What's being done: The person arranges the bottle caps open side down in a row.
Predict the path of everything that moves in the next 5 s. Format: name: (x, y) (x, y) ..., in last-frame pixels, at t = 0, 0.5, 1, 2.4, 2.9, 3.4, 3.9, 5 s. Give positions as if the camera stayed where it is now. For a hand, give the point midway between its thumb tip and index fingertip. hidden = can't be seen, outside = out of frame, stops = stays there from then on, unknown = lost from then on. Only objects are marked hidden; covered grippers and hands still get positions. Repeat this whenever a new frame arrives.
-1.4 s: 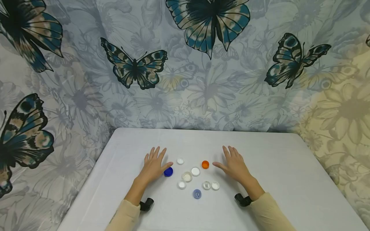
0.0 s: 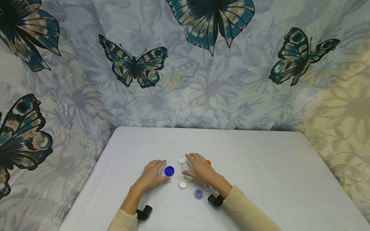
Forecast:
dark blue bottle cap: (169, 171) (169, 171) (169, 171) (169, 170) (169, 170) (169, 170) (169, 171) (178, 161)
left hand: (172, 170) (172, 172) (173, 173) (172, 174) (172, 173) (172, 173) (173, 173) (182, 163)
right hand: (188, 164) (181, 170) (177, 175) (176, 174) (175, 173) (175, 174) (176, 174) (184, 164)

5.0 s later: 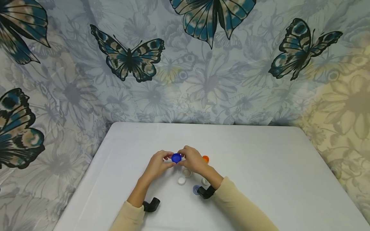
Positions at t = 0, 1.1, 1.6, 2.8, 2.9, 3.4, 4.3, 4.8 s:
dark blue bottle cap: (176, 158) (197, 155) (198, 154) (193, 154) (190, 152) (177, 144) (159, 144) (158, 145)
left hand: (180, 160) (200, 156) (199, 155) (196, 155) (194, 153) (180, 144) (161, 144) (161, 141)
right hand: (182, 161) (205, 158) (208, 155) (199, 156) (197, 154) (183, 145) (166, 146) (168, 140)

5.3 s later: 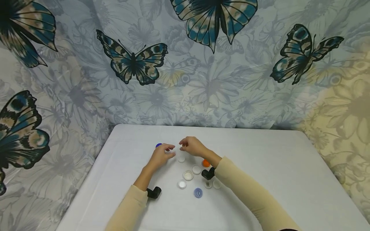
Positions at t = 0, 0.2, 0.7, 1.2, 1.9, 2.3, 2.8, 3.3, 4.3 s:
white bottle cap with green logo: (181, 158) (181, 158) (181, 159) (182, 156) (190, 154) (197, 158) stops
left hand: (180, 151) (184, 157) (185, 160) (186, 158) (194, 155) (201, 159) stops
right hand: (185, 147) (187, 155) (188, 160) (188, 158) (196, 155) (203, 160) stops

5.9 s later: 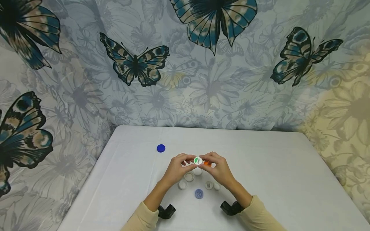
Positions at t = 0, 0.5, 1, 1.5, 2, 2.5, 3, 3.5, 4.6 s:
white bottle cap with green logo: (198, 160) (197, 161) (198, 161) (192, 155) (182, 147) (173, 145) (169, 146) stops
left hand: (202, 163) (201, 163) (202, 163) (196, 157) (186, 148) (178, 147) (174, 148) (173, 148) (192, 176)
right hand: (204, 163) (203, 163) (204, 163) (198, 156) (187, 148) (179, 146) (174, 148) (177, 148) (195, 177)

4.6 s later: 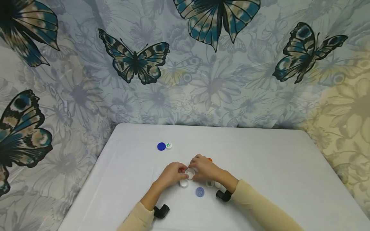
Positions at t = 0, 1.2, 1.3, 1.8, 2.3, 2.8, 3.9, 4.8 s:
wide off-white bottle cap: (190, 174) (196, 163) (197, 163) (200, 160) (200, 160) (200, 159) (200, 161) (197, 158)
left hand: (193, 174) (200, 165) (202, 163) (204, 161) (203, 161) (203, 159) (204, 163) (201, 160)
right hand: (196, 175) (202, 165) (204, 164) (208, 162) (209, 163) (210, 161) (209, 164) (204, 160)

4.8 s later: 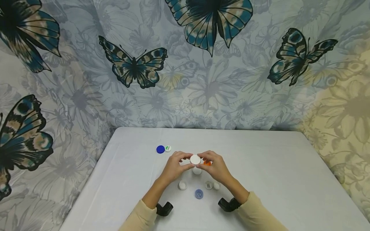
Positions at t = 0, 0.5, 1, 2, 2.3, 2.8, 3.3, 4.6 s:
wide off-white bottle cap: (195, 159) (191, 154) (183, 147) (175, 147) stops
left hand: (199, 161) (195, 156) (187, 148) (180, 149) (180, 149) (181, 152) (184, 171) (186, 187)
right hand: (202, 161) (197, 156) (188, 148) (182, 149) (182, 149) (185, 146) (191, 165) (189, 187)

